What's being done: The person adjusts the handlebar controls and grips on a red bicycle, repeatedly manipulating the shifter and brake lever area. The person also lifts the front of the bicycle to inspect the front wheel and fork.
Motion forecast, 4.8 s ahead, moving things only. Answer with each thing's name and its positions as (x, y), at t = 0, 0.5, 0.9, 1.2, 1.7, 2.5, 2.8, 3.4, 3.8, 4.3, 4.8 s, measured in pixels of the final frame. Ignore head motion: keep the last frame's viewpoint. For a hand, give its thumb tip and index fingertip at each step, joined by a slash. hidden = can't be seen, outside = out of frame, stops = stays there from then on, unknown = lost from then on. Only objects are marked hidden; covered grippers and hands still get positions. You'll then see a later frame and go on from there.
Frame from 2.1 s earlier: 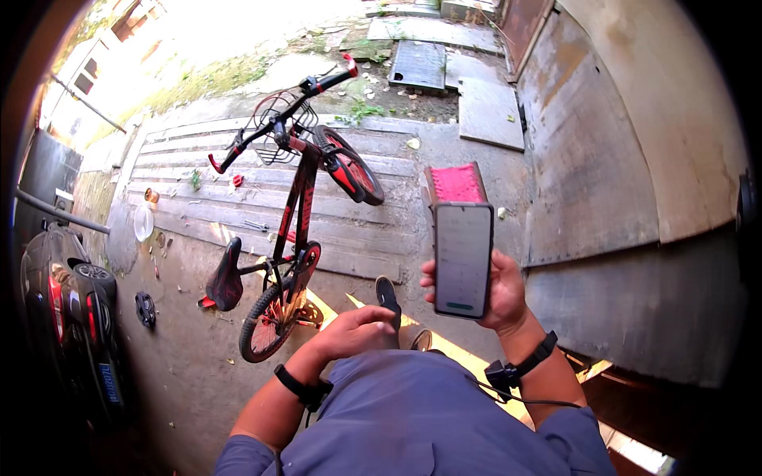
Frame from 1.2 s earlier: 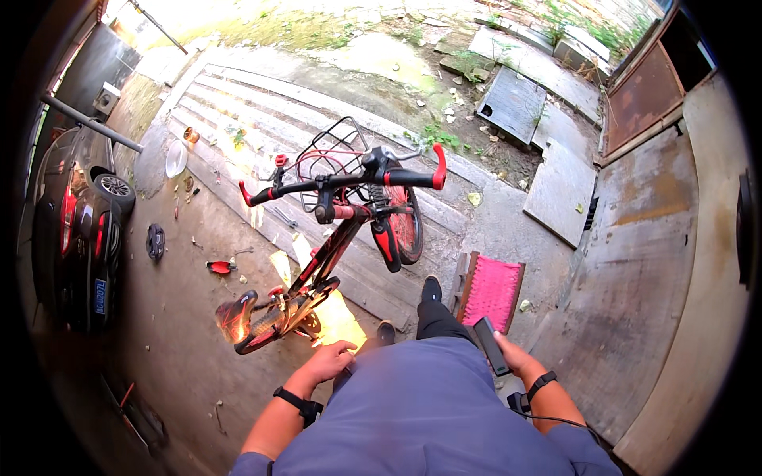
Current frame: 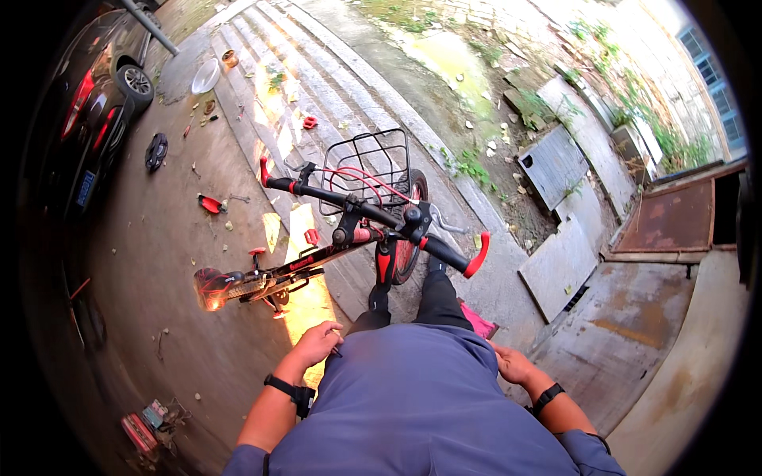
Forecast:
black folding multi-tool: hidden hidden hidden hidden hidden hidden hidden (359, 353) (388, 349) (418, 327) (391, 298)
left hand: (336, 335)/(342, 328) (377, 332)/(379, 325) (376, 334)/(379, 327) (371, 339)/(374, 332) (365, 333)/(368, 326) (371, 333)/(373, 323) (364, 337)/(366, 327) (348, 325)/(359, 327) (375, 333)/(383, 331) (405, 315)/(412, 315) (378, 287)/(385, 287)
right hand: (487, 356)/(483, 339) (541, 330)/(525, 307) (514, 308)/(502, 293) (536, 308)/(530, 301) (540, 270)/(518, 289) (534, 337)/(519, 317) (507, 321)/(498, 311) (502, 310)/(499, 296) (503, 262)/(500, 251) (475, 254)/(470, 244) (434, 208)/(427, 197)

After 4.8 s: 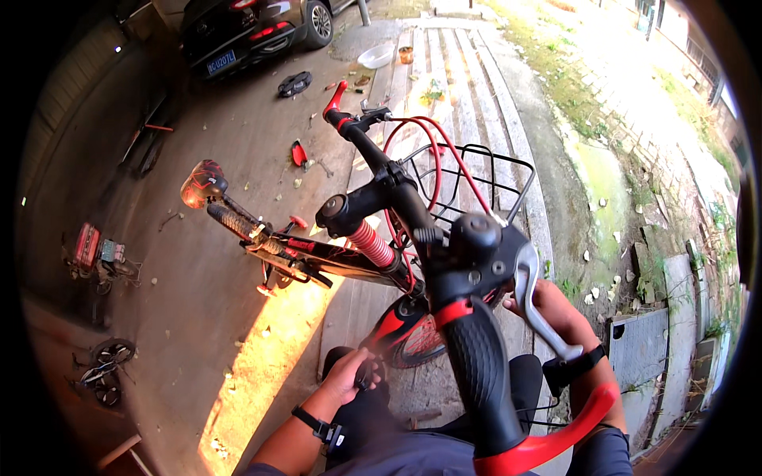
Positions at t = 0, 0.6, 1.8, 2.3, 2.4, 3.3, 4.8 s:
black folding multi-tool: (366, 375) (377, 406) (264, 350) (413, 229) (429, 210) (483, 182) (550, 207)
red and black bicycle: (379, 259) (379, 259) (393, 272) (395, 269) (396, 270) (393, 265) (391, 260)
left hand: (363, 351)/(371, 358) (375, 383)/(390, 385) (236, 335)/(256, 290) (471, 283)/(449, 175) (486, 258)/(460, 170) (509, 231)/(494, 174) (520, 232)/(574, 183)
right hand: (506, 307)/(506, 288) (399, 418)/(393, 405) (489, 262)/(475, 245) (501, 242)/(488, 231) (496, 247)/(482, 229) (478, 235)/(448, 228) (471, 234)/(439, 212)

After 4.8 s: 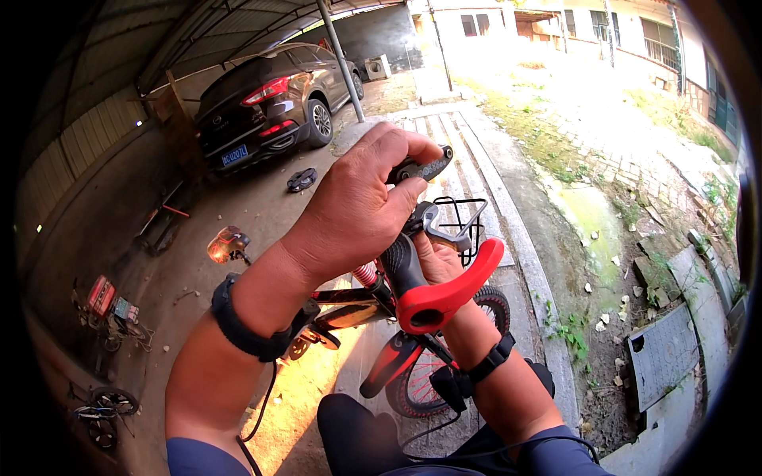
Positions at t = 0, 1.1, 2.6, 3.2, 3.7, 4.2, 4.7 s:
black folding multi-tool: (421, 168) (421, 172) (382, 141) (391, 139) (378, 145) (388, 141) (382, 148)
left hand: (410, 187)/(430, 151) (392, 195)/(437, 139) (368, 130)/(360, 88) (408, 116)/(386, 98) (386, 116)/(382, 90) (414, 110)/(385, 102) (377, 110)/(368, 106)

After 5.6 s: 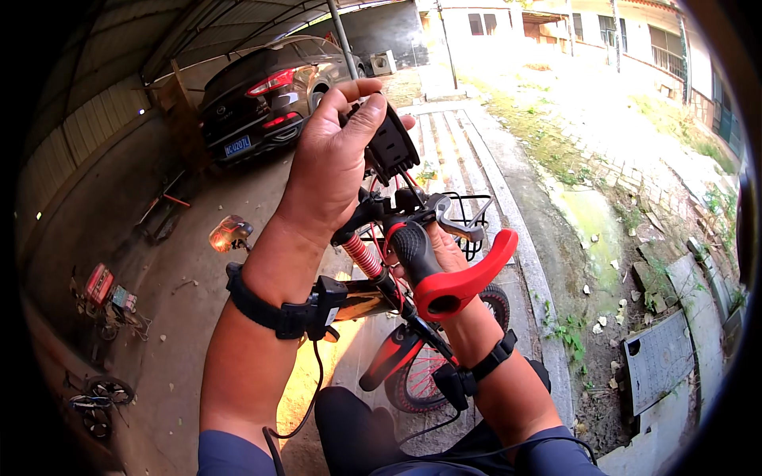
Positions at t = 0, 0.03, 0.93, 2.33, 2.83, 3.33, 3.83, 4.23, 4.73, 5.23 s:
black folding multi-tool: (387, 139) (387, 140) (398, 135) (390, 142) (399, 133) (407, 139) (404, 142) (389, 147) (392, 139) (404, 135)
left hand: (377, 94)/(381, 86) (378, 94)/(382, 86) (405, 102)/(386, 96) (416, 120)/(392, 94) (399, 125)/(413, 88) (422, 101)/(406, 100) (395, 110)/(377, 105) (361, 114)/(373, 106) (387, 114)/(387, 86) (413, 105)/(416, 85)
right hand: (432, 223)/(399, 224) (432, 223)/(399, 225) (433, 220)/(402, 222) (435, 219)/(403, 223) (436, 218)/(403, 222) (436, 216)/(400, 222) (405, 239)/(394, 231) (406, 246)/(398, 236) (403, 246)/(395, 227) (409, 237)/(392, 218)

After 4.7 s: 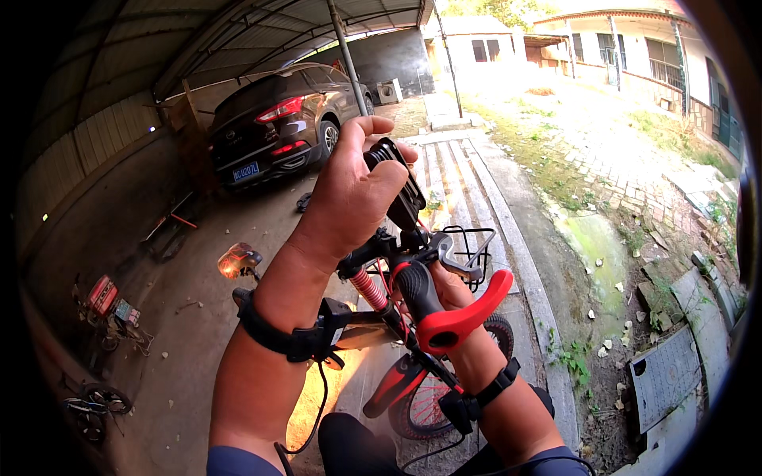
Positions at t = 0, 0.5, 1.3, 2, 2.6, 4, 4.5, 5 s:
left hand: (394, 159)/(394, 130) (418, 152)/(421, 130) (414, 164)/(395, 134) (424, 146)/(409, 135) (421, 163)/(393, 138) (432, 145)/(409, 143) (443, 150)/(413, 143) (429, 143)/(408, 144)
right hand: (408, 281)/(400, 263) (414, 273)/(398, 255) (418, 267)/(401, 249) (441, 254)/(406, 258) (422, 267)/(401, 250) stops

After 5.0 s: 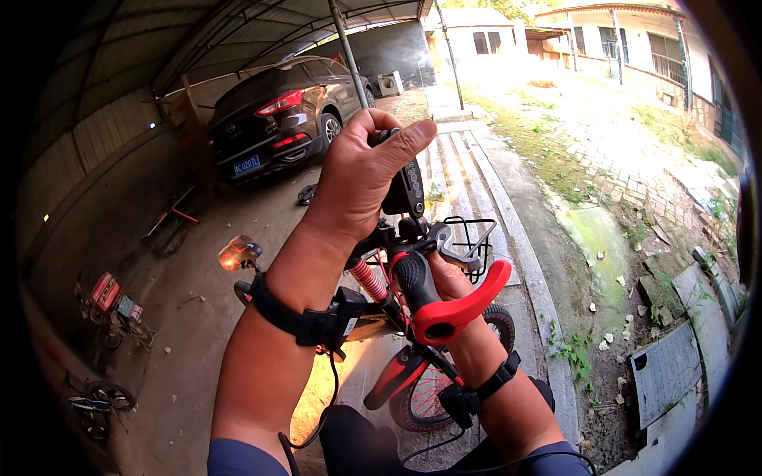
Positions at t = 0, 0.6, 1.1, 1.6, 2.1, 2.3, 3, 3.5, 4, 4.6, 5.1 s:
black folding multi-tool: (404, 175) (402, 177) (414, 180) (408, 177) (400, 175) (408, 171) (405, 168) (419, 165) (417, 158) (417, 166) (418, 165)
left hand: (426, 131)/(405, 132) (410, 133)/(396, 132) (422, 135)/(410, 128) (409, 130)/(400, 122) (403, 142)/(403, 127) (410, 127)/(404, 118) (397, 111)/(421, 124) (409, 103)/(413, 125) (439, 119)/(416, 118) (432, 129)/(415, 124) (440, 131)/(407, 117)
right hand: (421, 257)/(399, 244) (423, 252)/(401, 248) (427, 251)/(404, 248) (429, 247)/(405, 246) (431, 250)/(406, 247) (431, 250)/(406, 248) (436, 246)/(404, 252) (443, 244)/(408, 253) stops

